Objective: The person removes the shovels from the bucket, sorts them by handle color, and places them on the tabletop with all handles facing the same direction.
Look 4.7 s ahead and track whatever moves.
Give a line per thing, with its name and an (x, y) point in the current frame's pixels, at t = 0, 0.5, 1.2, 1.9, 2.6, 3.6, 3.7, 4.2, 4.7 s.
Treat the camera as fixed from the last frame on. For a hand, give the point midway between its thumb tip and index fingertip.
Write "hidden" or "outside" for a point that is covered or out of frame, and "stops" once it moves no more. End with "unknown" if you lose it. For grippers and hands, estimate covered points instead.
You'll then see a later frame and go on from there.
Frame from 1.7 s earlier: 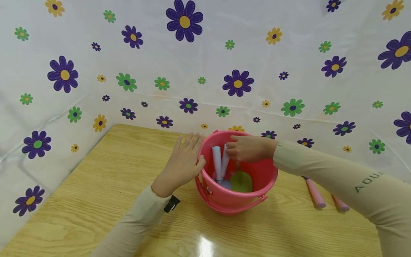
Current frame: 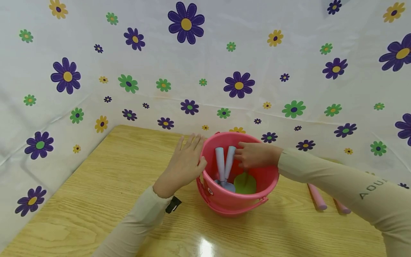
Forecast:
green trowel with wooden handle: (246, 173) (246, 173) (246, 167) (243, 155) (246, 139) (270, 123) (273, 122) (287, 125) (294, 133)
right hand: (236, 167) (237, 166) (241, 157) (242, 144) (250, 134) (273, 125) (276, 126) (287, 130) (292, 137)

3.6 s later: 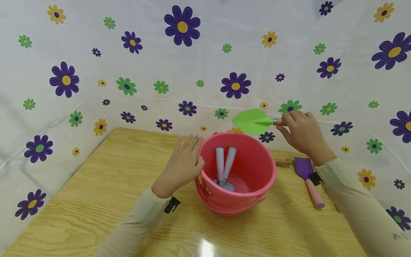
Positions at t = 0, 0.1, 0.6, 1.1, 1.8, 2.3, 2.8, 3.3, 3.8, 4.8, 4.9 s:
green trowel with wooden handle: (266, 122) (270, 121) (283, 124) (290, 132) (287, 152) (281, 165) (280, 174) (279, 180) (278, 182) stops
right hand: (269, 125) (272, 125) (284, 129) (289, 136) (284, 154) (276, 166) (275, 175) (274, 180) (272, 182) (269, 181) (269, 181)

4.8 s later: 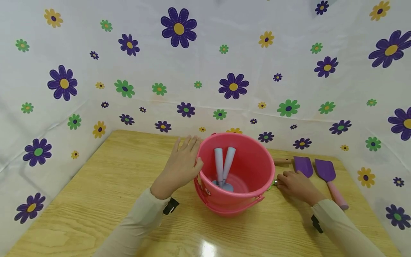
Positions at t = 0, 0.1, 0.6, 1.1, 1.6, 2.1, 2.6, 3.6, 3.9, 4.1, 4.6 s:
right hand: (269, 181) (269, 181) (267, 181) (265, 173) (273, 148) (256, 146) (251, 150) (254, 155) stops

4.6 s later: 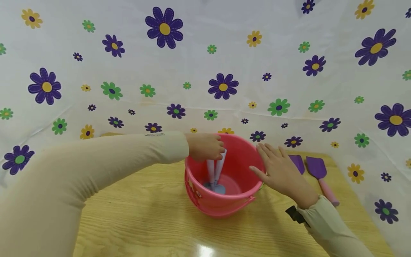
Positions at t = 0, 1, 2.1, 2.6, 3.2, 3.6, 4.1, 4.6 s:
light blue toy shovel: (211, 172) (211, 173) (216, 178) (216, 180) (217, 180) (219, 174) (218, 168) (217, 160)
left hand: (205, 159) (204, 163) (209, 170) (211, 173) (212, 174) (212, 165) (208, 155) (203, 148)

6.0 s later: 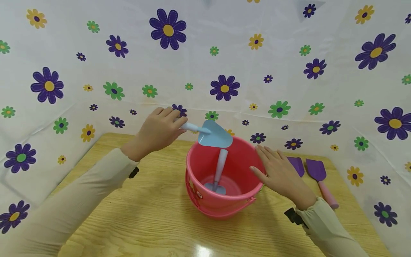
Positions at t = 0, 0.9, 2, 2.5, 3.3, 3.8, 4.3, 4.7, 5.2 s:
light blue toy shovel: (200, 129) (160, 129) (139, 136) (135, 141) (132, 148) (128, 151) (130, 154) (131, 157) (132, 160)
left hand: (180, 125) (147, 125) (125, 137) (122, 142) (119, 148) (116, 152) (118, 155) (119, 159) (123, 165)

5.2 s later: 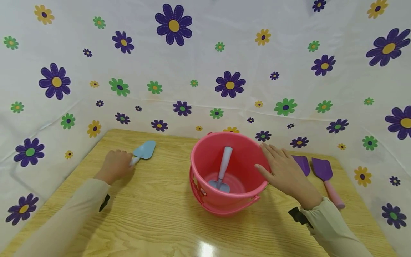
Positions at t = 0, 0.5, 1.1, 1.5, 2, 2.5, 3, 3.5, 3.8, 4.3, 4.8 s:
light blue toy shovel: (138, 156) (138, 158) (138, 160) (138, 160) (130, 171) (130, 171) (130, 171) (130, 171) (130, 171) hidden hidden
left hand: (128, 161) (130, 164) (133, 164) (133, 164) (140, 152) (161, 140) (192, 139) (215, 150) (217, 155) (223, 156) (219, 161)

